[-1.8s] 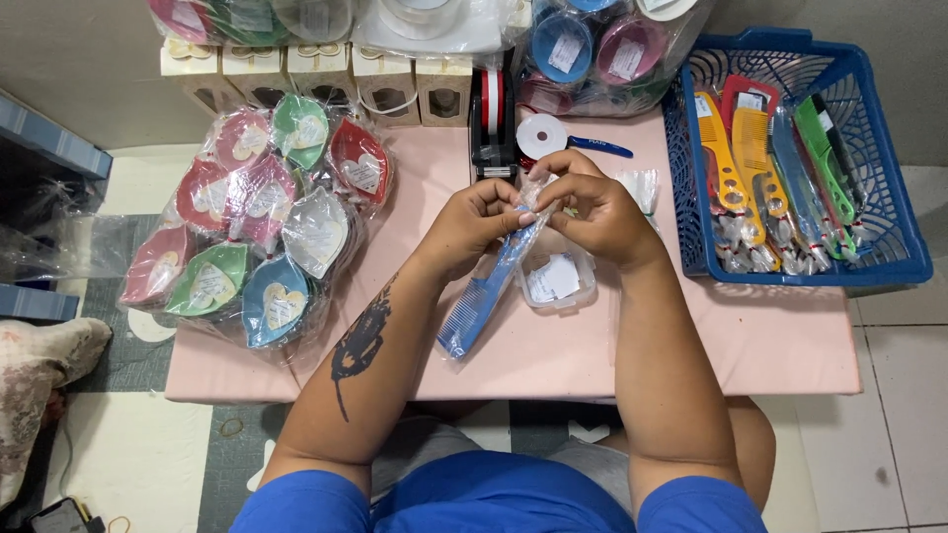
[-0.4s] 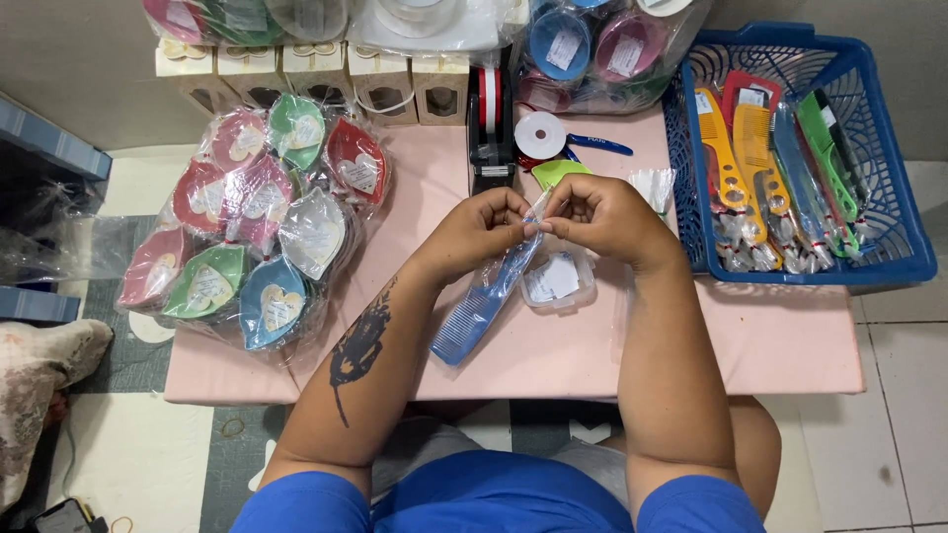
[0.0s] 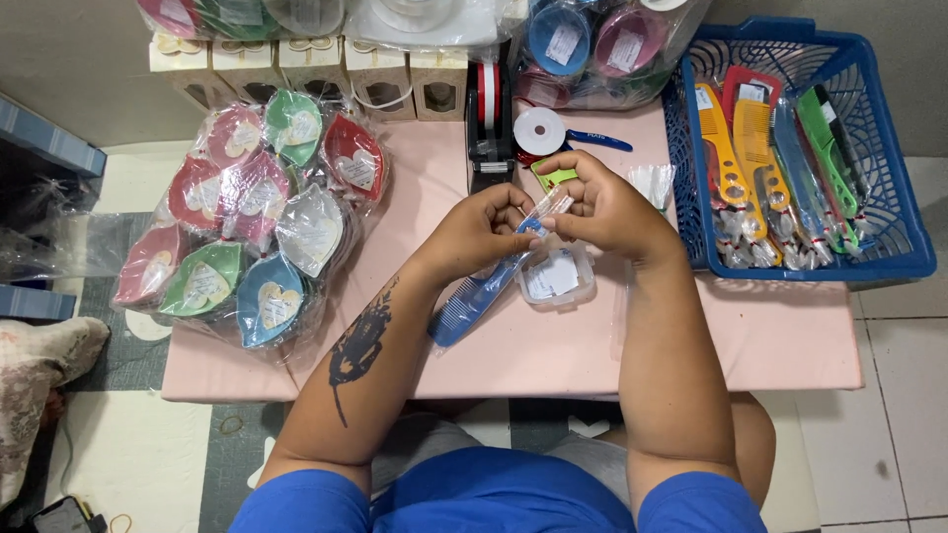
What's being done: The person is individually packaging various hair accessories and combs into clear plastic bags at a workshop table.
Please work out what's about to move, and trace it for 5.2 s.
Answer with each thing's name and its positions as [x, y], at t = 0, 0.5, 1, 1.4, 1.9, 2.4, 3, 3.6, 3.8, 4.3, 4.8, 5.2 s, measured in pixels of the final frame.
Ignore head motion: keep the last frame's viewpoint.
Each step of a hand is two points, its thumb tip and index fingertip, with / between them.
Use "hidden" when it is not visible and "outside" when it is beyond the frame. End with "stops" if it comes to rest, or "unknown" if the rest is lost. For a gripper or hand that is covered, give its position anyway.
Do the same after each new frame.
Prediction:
blue comb in clear plastic bag: [487, 281] [484, 286] [486, 288] [483, 288] [481, 280] [479, 278] [482, 278] [469, 281] [467, 281] [472, 279] [471, 283] [470, 288]
left hand: [538, 247]/[535, 217] [542, 250]/[537, 220] [543, 246]/[541, 219] [542, 247]/[541, 219] [536, 239]/[532, 210] [529, 233]/[531, 211] [521, 196]/[538, 224] [523, 229]/[512, 220] [522, 228]/[511, 218] [523, 219]/[519, 217] [520, 222]/[523, 224] [530, 231]/[529, 232]
right hand: [548, 227]/[540, 169] [549, 224]/[539, 214] [559, 217]/[545, 218] [554, 235]/[550, 222] [542, 213]/[540, 203] [541, 205]/[536, 198] [539, 193]/[534, 197] [531, 205]/[527, 201] [533, 205]/[526, 198] [528, 200]/[524, 201] [572, 170]/[562, 174] [536, 224]/[526, 217]

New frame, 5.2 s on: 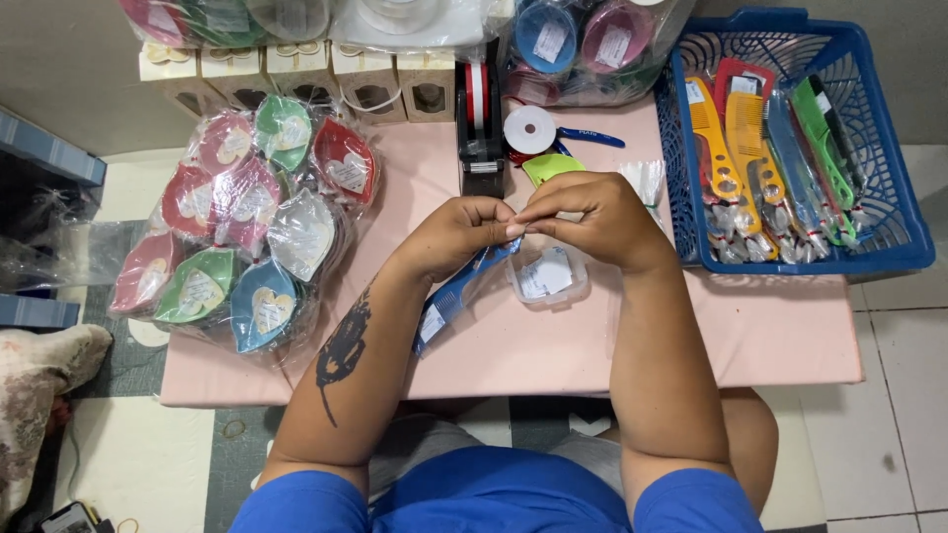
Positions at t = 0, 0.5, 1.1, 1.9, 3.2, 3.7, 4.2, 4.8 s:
small red twist tie: hidden hidden hidden [564, 175] [517, 199] stops
left hand: [521, 230]/[520, 231] [518, 230]/[520, 230] [514, 222]/[520, 222] [515, 218]/[519, 218] [507, 193]/[514, 191] [513, 204]/[521, 207] [502, 192]/[508, 198] [507, 198]/[510, 190]
right hand: [525, 223]/[514, 216] [561, 178]/[560, 182] [563, 187]/[558, 178] [564, 174]/[562, 168] [519, 197]/[523, 198] [518, 202]/[513, 194] [519, 189]/[514, 185] [520, 200]/[519, 184]

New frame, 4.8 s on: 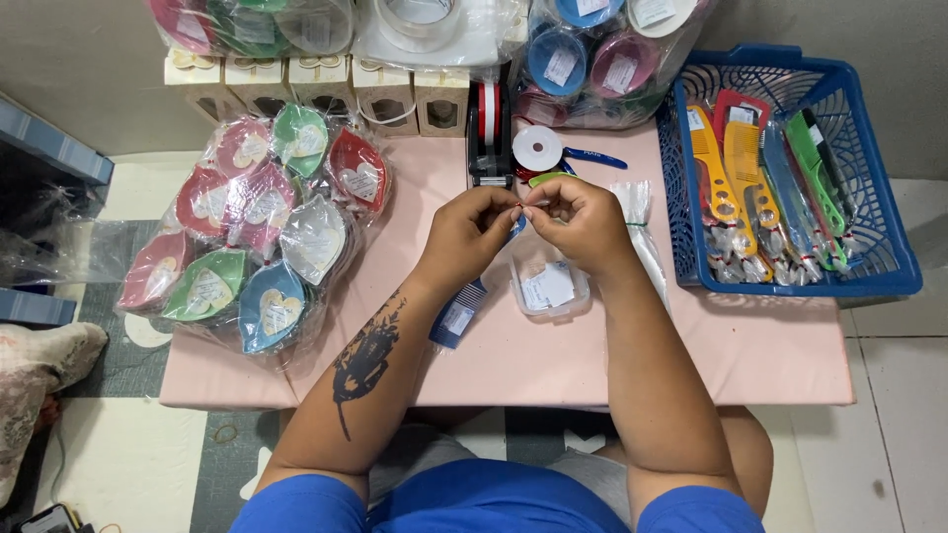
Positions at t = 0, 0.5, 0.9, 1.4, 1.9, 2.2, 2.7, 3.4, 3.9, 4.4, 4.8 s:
right hand: [527, 213]/[527, 198] [528, 206]/[530, 191] [529, 206]/[532, 190] [530, 206]/[530, 194] [527, 211]/[526, 195] [528, 211]/[525, 193] [526, 215]/[526, 181] stops

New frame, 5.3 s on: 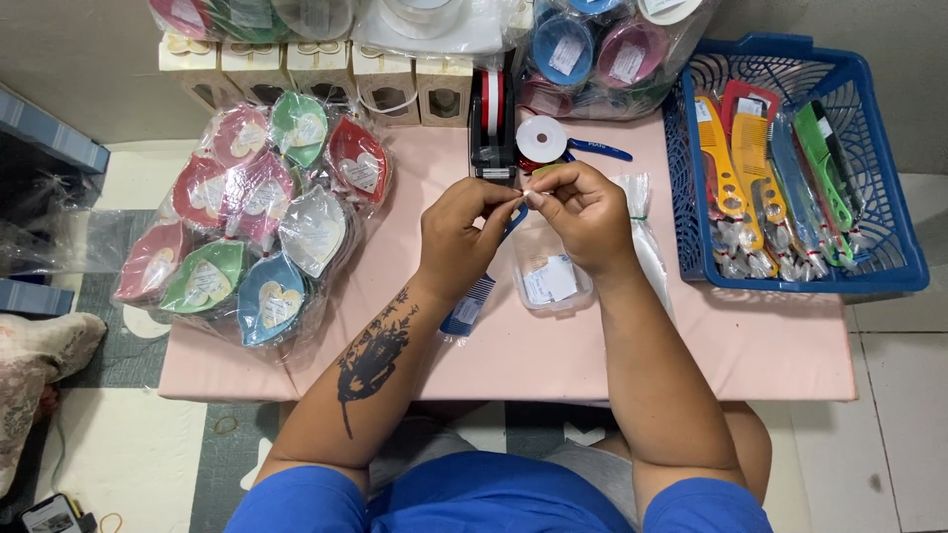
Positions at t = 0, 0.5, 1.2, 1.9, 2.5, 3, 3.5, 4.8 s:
blue comb in clear plastic bag: [481, 283] [480, 287] [482, 273] [524, 236] [551, 229] [646, 206] [867, 109] [819, 129]
small red twist tie: [523, 195] [519, 197] [527, 196] [585, 170] [626, 165] hidden hidden hidden
left hand: [516, 195]/[519, 193] [516, 198]/[519, 198] [522, 203]/[519, 194] [540, 241]/[548, 230] [549, 257]/[550, 267] [549, 246]/[557, 236] [630, 323]/[656, 314] [658, 336]/[671, 324]
right hand: [533, 192]/[537, 185] [528, 196]/[535, 191] [528, 194]/[531, 183] [589, 164]/[588, 172] [634, 151]/[629, 141] [767, 153]/[757, 142] [944, 183]/outside [811, 187]/[824, 156]

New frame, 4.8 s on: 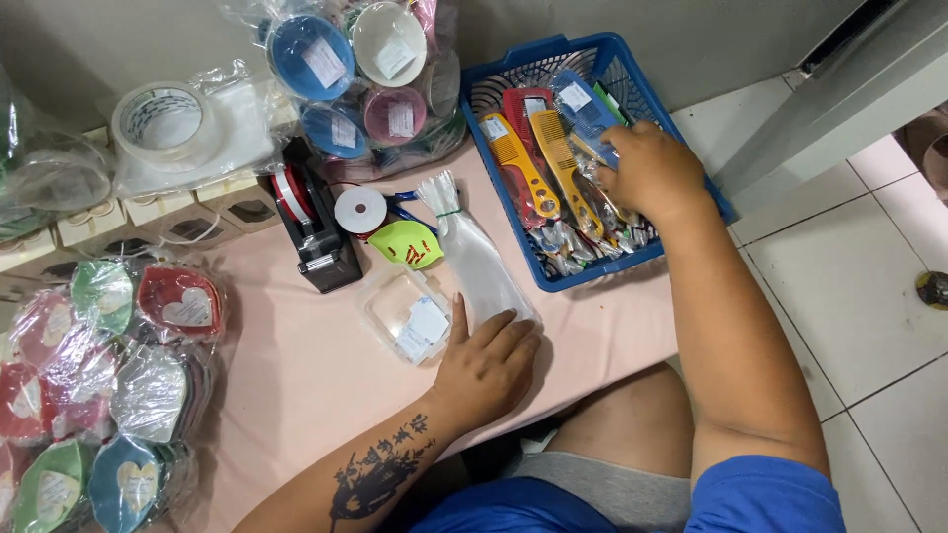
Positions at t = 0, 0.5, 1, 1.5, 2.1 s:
bunch of packaged yellow combs: [544, 169] [562, 136] [613, 105] [628, 109] [628, 109]
packaged red comb: [527, 114] [527, 114] [527, 114] [575, 113] [616, 128]
red comb with cut-out handle: hidden [544, 152] [544, 152] [544, 152] [541, 121]
right hand: [604, 172]/[606, 140] [603, 185]/[584, 150] [574, 167]/[587, 126] [588, 172]/[578, 129] [543, 185]/[555, 152]

